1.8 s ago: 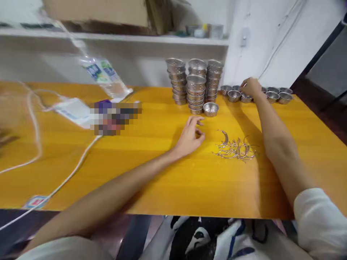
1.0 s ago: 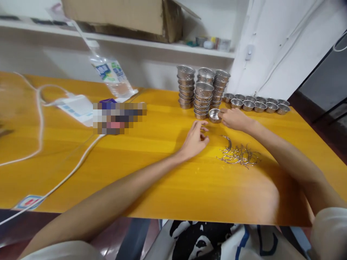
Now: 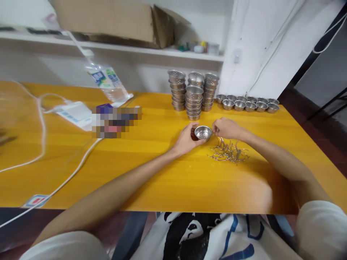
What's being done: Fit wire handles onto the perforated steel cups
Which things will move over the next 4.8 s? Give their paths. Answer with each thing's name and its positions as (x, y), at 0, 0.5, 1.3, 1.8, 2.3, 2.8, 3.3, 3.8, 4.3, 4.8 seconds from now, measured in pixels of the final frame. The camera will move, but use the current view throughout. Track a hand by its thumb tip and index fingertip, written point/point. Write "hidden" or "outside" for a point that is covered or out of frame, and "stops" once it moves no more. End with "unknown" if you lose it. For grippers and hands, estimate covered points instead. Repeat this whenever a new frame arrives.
curved wire handle: (214, 133) (215, 129) (207, 129) (205, 128) (206, 127) (204, 131) (203, 131) (202, 128) (199, 131) (199, 132)
right hand: (219, 131)/(215, 133) (222, 126)/(218, 129) (208, 129)/(207, 131) (206, 127)/(205, 130) (207, 123)/(206, 126) (208, 130)/(205, 131) (204, 127)/(202, 129) (200, 127)/(199, 130) (198, 134)/(205, 134) (198, 136)/(203, 136)

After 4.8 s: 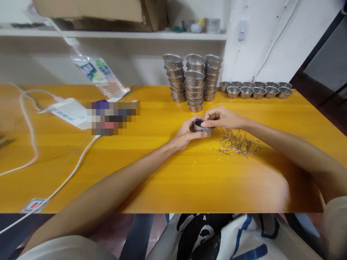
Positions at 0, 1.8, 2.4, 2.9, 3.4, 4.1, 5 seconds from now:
perforated steel cup: (202, 127) (221, 87) (220, 90) stops
perforated steel cup: (194, 77) (194, 77) (194, 77) (194, 77) (194, 77) (192, 77) (201, 123)
left hand: (208, 136)/(206, 122) (201, 130)/(203, 120) (201, 130)/(204, 121) (201, 131)/(204, 121) (202, 131)/(204, 121) (200, 128)/(202, 120) (209, 132)/(201, 117)
right hand: (201, 128)/(207, 128) (223, 80)/(225, 82) (225, 84)/(226, 83) (226, 88)/(224, 86) (226, 95)/(224, 89) (196, 83)/(193, 82) (228, 126)/(224, 123)

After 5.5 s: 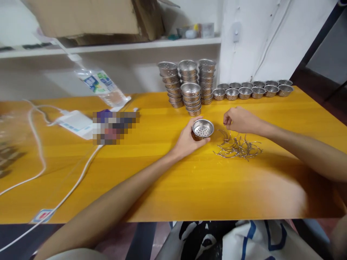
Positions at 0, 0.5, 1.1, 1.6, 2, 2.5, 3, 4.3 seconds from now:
perforated steel cup: (202, 130) (205, 131) (205, 133) (209, 136) (208, 137) (210, 141) (205, 132) (204, 137)
curved wire handle: (225, 129) (221, 130) (221, 126) (211, 128) (210, 129) (211, 133) (203, 129) (206, 132)
left hand: (210, 139)/(203, 118) (214, 142)/(207, 121) (214, 143)/(206, 121) (217, 149)/(210, 124) (217, 149)/(210, 125) (218, 152)/(211, 135) (214, 143)/(208, 129) (213, 143)/(206, 133)
right hand: (230, 125)/(225, 127) (227, 126)/(223, 129) (226, 118)/(223, 122) (213, 123)/(213, 128) (211, 126)/(213, 130) (211, 125)/(209, 127) (208, 127)/(203, 129) (208, 134)/(206, 132)

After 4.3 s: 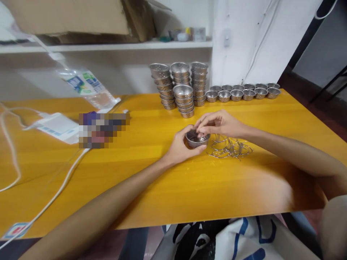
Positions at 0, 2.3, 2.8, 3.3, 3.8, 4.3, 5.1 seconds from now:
perforated steel cup: (197, 138) (272, 99) stops
perforated steel cup: (183, 92) (183, 92) (187, 92) (197, 136) (199, 142) (201, 148) (196, 146)
curved wire handle: hidden hidden (219, 133) (217, 132) (207, 135) (203, 142) (199, 146)
left hand: (206, 144)/(200, 135) (189, 107)/(184, 97) (189, 94)/(181, 96) (200, 144)/(191, 138) (203, 153)/(196, 133) (205, 156)/(205, 144) (201, 157)/(203, 144)
right hand: (200, 135)/(198, 133) (275, 82)/(279, 87) (226, 136)/(223, 136) (224, 130)/(222, 131) (212, 132)/(213, 139) (206, 138)/(201, 142) (199, 153)/(203, 152)

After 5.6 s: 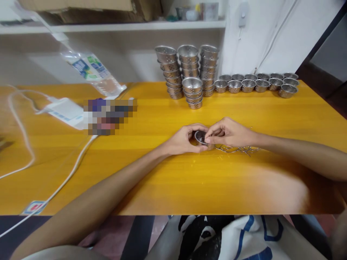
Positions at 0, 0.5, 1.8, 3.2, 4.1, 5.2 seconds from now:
perforated steel cup: (203, 138) (202, 139) (273, 90) stops
perforated steel cup: (192, 85) (192, 85) (192, 85) (191, 86) (210, 133) (207, 136)
left hand: (207, 149)/(211, 136) (207, 150)/(210, 135) (199, 132)/(201, 119) (197, 90)/(187, 90) (216, 145)/(206, 122) (216, 143)/(205, 126)
right hand: (205, 144)/(206, 146) (206, 145)/(212, 149) (275, 86)/(276, 84) (226, 120)/(224, 121) (220, 119)/(218, 126) (221, 125)/(224, 133)

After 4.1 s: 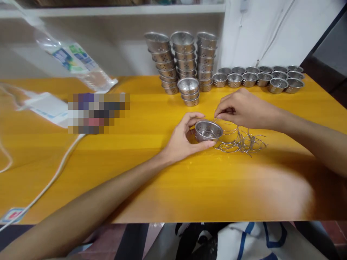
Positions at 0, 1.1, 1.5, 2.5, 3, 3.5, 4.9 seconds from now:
perforated steel cup: (208, 132) (205, 135) (204, 137) (207, 136) (208, 139) (201, 132) (201, 131)
curved wire handle: (215, 121) (214, 124) (211, 127) (209, 127) (209, 127) (206, 128) (205, 128)
left hand: (215, 145)/(203, 120) (214, 143)/(202, 125) (210, 144)/(205, 126) (216, 149)/(206, 127) (215, 149)/(213, 131) (210, 141)/(203, 123) (212, 145)/(204, 125)
right hand: (219, 116)/(217, 124) (220, 123)/(223, 132) (216, 123)/(217, 130) (214, 122)/(211, 127) (210, 122)/(208, 126) (203, 137)/(208, 130) (201, 137)/(213, 132)

